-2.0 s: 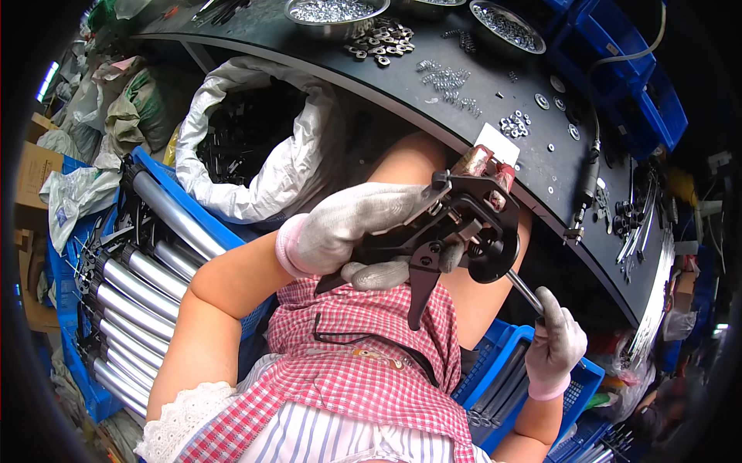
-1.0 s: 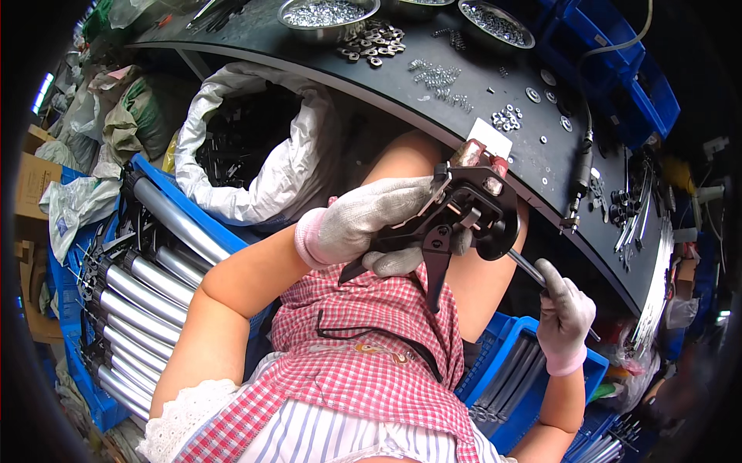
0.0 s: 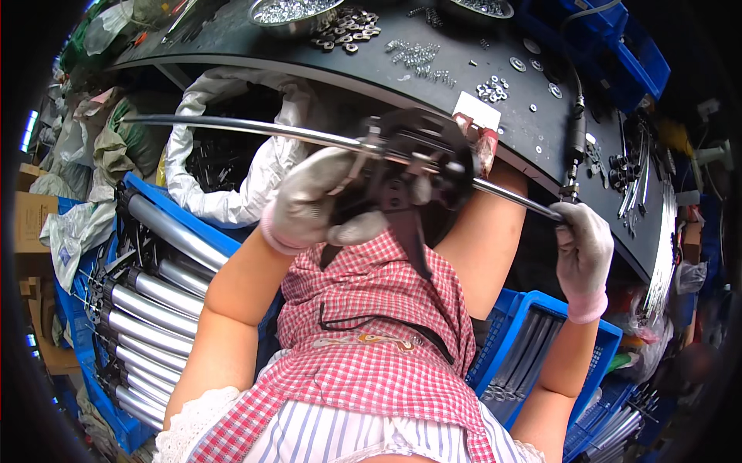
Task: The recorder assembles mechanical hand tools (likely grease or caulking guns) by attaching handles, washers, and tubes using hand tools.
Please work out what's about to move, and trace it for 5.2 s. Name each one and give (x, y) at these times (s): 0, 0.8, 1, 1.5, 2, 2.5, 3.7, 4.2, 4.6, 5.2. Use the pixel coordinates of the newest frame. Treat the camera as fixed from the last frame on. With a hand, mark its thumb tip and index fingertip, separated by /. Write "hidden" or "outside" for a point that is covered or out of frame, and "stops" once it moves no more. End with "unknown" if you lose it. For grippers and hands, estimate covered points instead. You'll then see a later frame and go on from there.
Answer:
black caulking gun handle frame: (406, 179) (432, 180) (428, 227) (522, 283) (648, 410) (628, 454) (451, 192) (487, 172) (470, 180) (449, 218)
long steel push rod: (348, 144) (351, 167) (331, 209) (378, 190) (595, 250) (503, 352) hidden hidden hidden hidden
left hand: (328, 160)/(420, 156) (338, 168)/(412, 164) (354, 217)/(419, 212) (483, 259)/(506, 267) (608, 418)/(644, 364) outside/(610, 428) (426, 164)/(444, 182) (443, 173)/(421, 124) (446, 155)/(461, 137) (454, 176)/(447, 173)
right hand: (559, 222)/(560, 217) (589, 226)/(546, 226) (524, 241)/(486, 240) (511, 278)/(523, 268) (651, 378)/(664, 395) (660, 392)/(662, 391) (454, 134)/(465, 150) (472, 157)/(476, 165) (521, 260)/(516, 267) unknown

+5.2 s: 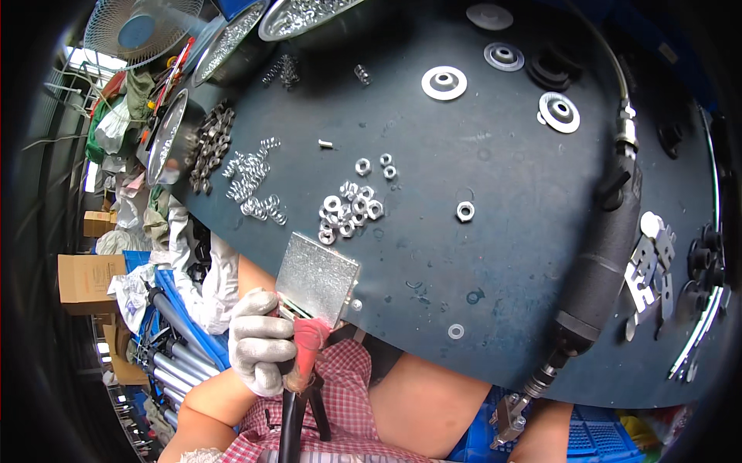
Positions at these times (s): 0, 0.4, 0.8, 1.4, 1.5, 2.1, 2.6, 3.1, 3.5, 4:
black caulking gun handle frame: (296, 399) (266, 349) (257, 344) (293, 372) (298, 386) (254, 407) (237, 398) stops
small steel coil spring: hidden hidden hidden hidden hidden hidden hidden (196, 336) (272, 361) hidden
large black ribbed cap: hidden hidden hidden hidden hidden hidden outside (296, 444) (327, 435) (356, 462)
left hand: (273, 372)/(284, 354) (246, 335)/(243, 295) (240, 316)/(216, 274) (251, 356)/(264, 323) (266, 361)/(279, 328) (290, 341)/(290, 325) (268, 65)/(285, 44) (227, 347)/(219, 285) (289, 347)/(282, 335) (308, 350)/(299, 330)

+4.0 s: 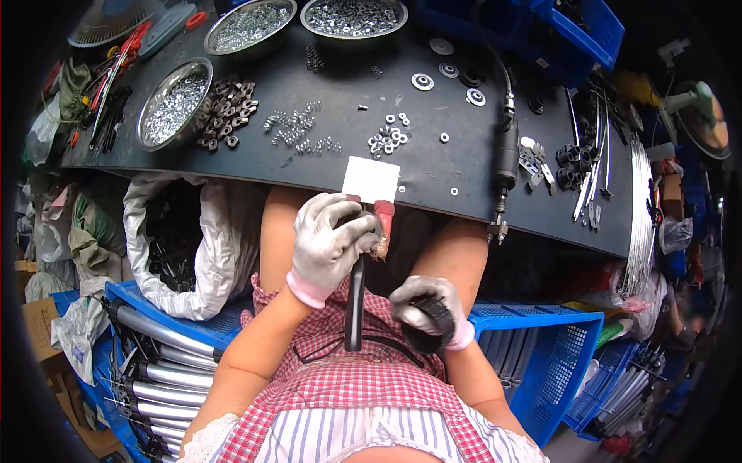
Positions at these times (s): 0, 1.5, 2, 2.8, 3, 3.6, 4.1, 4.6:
black caulking gun handle frame: (358, 272) (346, 292) (343, 291) (341, 294) (349, 284) (359, 284) (352, 291) (341, 297)
large black ribbed cap: (428, 325) (482, 170) (400, 257) (372, 227) (365, 230) (364, 238) (364, 230) (365, 225)
black flanged bushing: (470, 79) (456, 125) (362, 227) hidden hidden hidden hidden hidden
black threaded plug with holes: (536, 104) (536, 104) (536, 104) (536, 104) (536, 104) (543, 108) (515, 169) (365, 214)
left hand: (372, 239)/(369, 221) (380, 232)/(371, 224) (385, 263)/(355, 183) (386, 264)/(347, 173) (381, 271)/(369, 196) (383, 259)/(363, 205) (383, 253)/(360, 197) (397, 242)/(347, 169)
right hand: (402, 314)/(395, 303) (455, 149)/(456, 138) (397, 245)/(382, 227) (392, 257)/(381, 244) (386, 263)/(375, 249) (537, 111)/(550, 99) (521, 184)/(499, 140) (386, 230)/(355, 214)

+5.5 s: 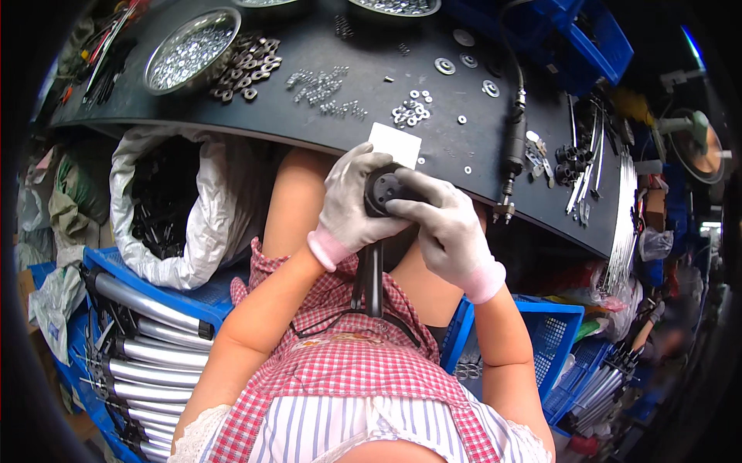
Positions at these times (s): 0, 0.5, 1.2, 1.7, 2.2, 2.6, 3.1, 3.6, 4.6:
black pneumatic driver with hose: (514, 142) (519, 135) (524, 144) (510, 126) (496, 130) (491, 124) (471, 115) (493, 117) (461, 103)
right hand: (432, 217)/(411, 193) (506, 135)/(523, 134) (551, 133)/(535, 76) (516, 143)/(490, 49) (447, 139)/(445, 88) (441, 135)/(436, 61) (420, 137)/(404, 78) (440, 125)/(440, 69) (418, 126)/(411, 89)

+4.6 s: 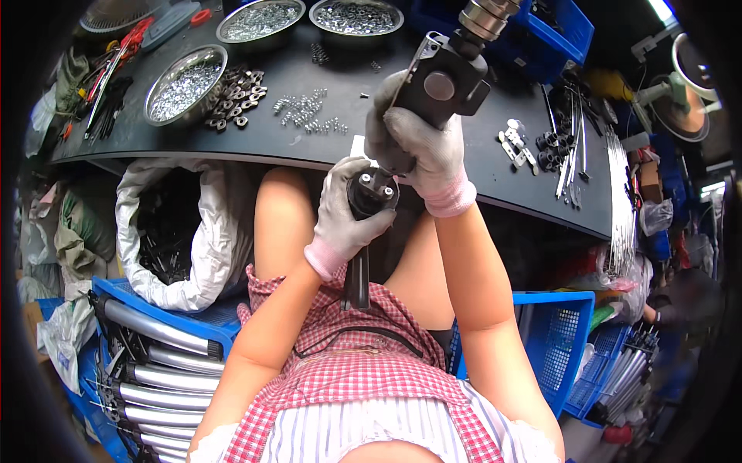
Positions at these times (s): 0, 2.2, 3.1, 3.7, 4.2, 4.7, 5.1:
black caulking gun handle frame: (358, 264) (370, 235) (350, 274) (354, 277) stops
black pneumatic driver with hose: (427, 102) (485, 139) stops
small steel hex nut: hidden hidden (419, 130) (397, 170) stops
left hand: (387, 217)/(363, 170) (351, 231)/(349, 224) (402, 180)/(407, 176) (401, 184)/(397, 173) (401, 183)/(399, 181) (401, 181)/(397, 176) (398, 182)/(393, 172)
right hand: (385, 121)/(377, 93) (350, 227)/(354, 225) (420, 137)/(418, 130) (411, 175)/(406, 157) (452, 156)/(423, 157) (494, 180)/(415, 171) (507, 177)/(420, 154)

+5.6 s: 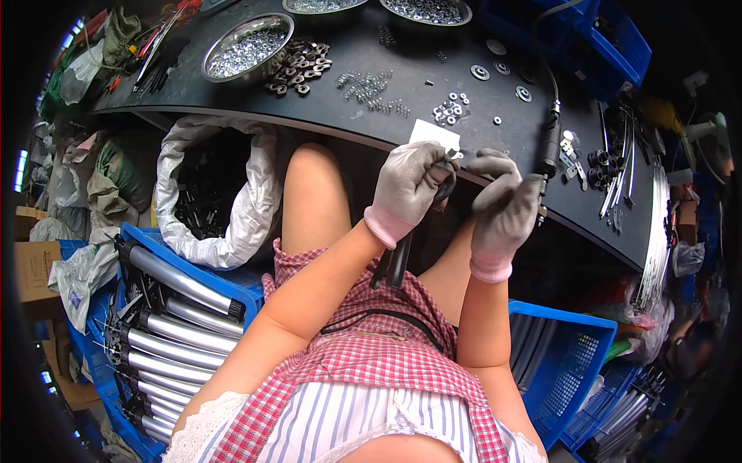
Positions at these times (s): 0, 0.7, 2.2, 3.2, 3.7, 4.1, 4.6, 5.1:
long steel push rod: (451, 156) (445, 162) (445, 179) (462, 189) (458, 160) (456, 165) (463, 169) hidden
small steel hex nut: (454, 154) (446, 161) (445, 179) hidden hidden hidden hidden hidden
domed metal disc washer: (523, 94) (523, 94) (510, 91) (464, 204) hidden hidden hidden hidden
white plastic plunger disc: (496, 46) (496, 46) (496, 46) (505, 49) (457, 163) (456, 170) (464, 173) (463, 166)
left hand: (446, 169)/(444, 162) (450, 169)/(445, 162) (456, 187)/(445, 171) (461, 204)/(472, 167) (479, 207)/(460, 119) (480, 210)/(455, 137) (484, 211)/(460, 137) (490, 196)/(464, 131)
right hand: (522, 188)/(460, 155) (513, 181)/(463, 157) (519, 90)/(516, 81) (500, 53)/(500, 46) (485, 193)/(477, 177) (472, 132)/(472, 123) (457, 125)/(465, 121) (481, 176)/(473, 150)

